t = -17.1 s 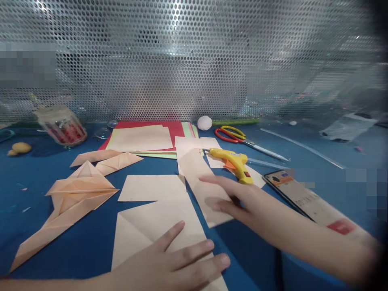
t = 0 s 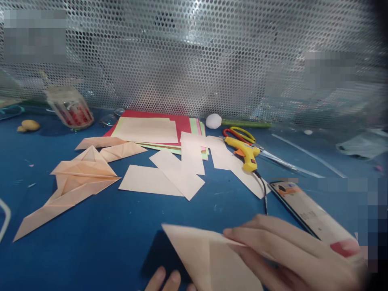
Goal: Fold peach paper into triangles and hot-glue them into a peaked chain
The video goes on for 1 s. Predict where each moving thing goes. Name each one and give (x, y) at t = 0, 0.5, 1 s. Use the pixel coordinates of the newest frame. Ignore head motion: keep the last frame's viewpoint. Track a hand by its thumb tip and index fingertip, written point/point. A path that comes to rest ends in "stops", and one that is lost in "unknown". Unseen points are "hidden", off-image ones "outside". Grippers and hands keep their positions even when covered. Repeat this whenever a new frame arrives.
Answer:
peach paper square with fold creases: (211, 263) (203, 253) (204, 258)
right hand: (239, 237)/(224, 238) (219, 244)/(206, 210) (223, 232)/(210, 195)

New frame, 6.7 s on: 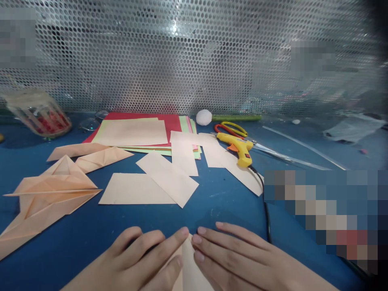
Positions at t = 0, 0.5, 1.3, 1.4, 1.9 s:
right hand: (220, 284)/(190, 259) (223, 284)/(190, 256) (226, 277)/(196, 260) (232, 278)/(199, 262) (231, 281)/(197, 264)

